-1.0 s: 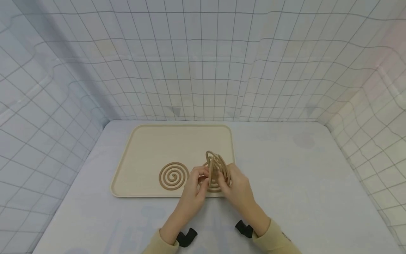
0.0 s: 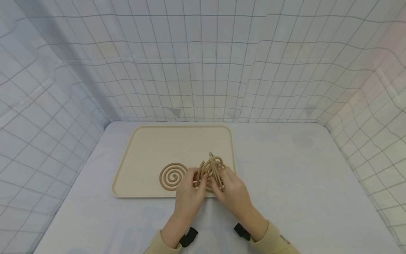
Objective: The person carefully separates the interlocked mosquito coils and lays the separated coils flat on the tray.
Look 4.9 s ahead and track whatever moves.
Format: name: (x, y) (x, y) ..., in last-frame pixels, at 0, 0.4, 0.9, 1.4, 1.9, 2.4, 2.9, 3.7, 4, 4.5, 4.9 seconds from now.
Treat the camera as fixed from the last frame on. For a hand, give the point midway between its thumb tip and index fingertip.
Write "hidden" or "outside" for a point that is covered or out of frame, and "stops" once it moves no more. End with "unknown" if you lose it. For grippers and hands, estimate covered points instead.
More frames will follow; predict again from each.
large tan spiral mosquito coil: (216, 170) (215, 170) (215, 170) (210, 174) (208, 176) (207, 177) (206, 181) stops
left hand: (200, 175) (197, 174) (198, 172) (190, 171) (192, 171) (186, 170) (187, 171) stops
right hand: (209, 178) (208, 177) (206, 177) (213, 163) (212, 169) (214, 168) (213, 169) (214, 168) (214, 169) (212, 169) (213, 172)

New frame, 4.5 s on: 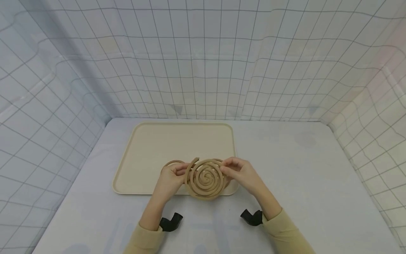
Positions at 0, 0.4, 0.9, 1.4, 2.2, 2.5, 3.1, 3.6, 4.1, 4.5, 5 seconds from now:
small tan spiral mosquito coil: (204, 177) (206, 177) (209, 183) (209, 183) (209, 185) (208, 183) (205, 173) (207, 175) (205, 170) (203, 164) (197, 162)
large tan spiral mosquito coil: (206, 179) (208, 180) (212, 184) (212, 184) (212, 186) (211, 184) (208, 173) (211, 176) (211, 170) (214, 163) (219, 153)
left hand: (187, 169) (190, 171) (195, 175) (196, 172) (198, 171) (196, 171) (191, 163) (195, 166) (191, 160) (186, 158) (183, 160)
right hand: (214, 167) (214, 170) (211, 169) (212, 167) (213, 169) (211, 169) (214, 168) (213, 166) (213, 161) (217, 158) (220, 159)

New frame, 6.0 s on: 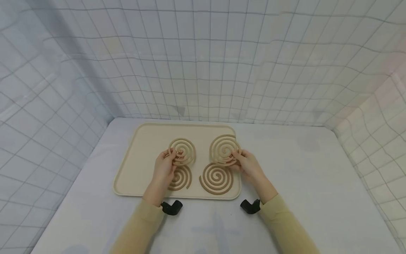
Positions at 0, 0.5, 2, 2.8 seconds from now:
small tan spiral mosquito coil: (181, 152) (182, 145) (185, 145) (188, 146)
large tan spiral mosquito coil: (225, 150) (222, 143) (218, 144) (217, 143)
right hand: (226, 153) (223, 144) stops

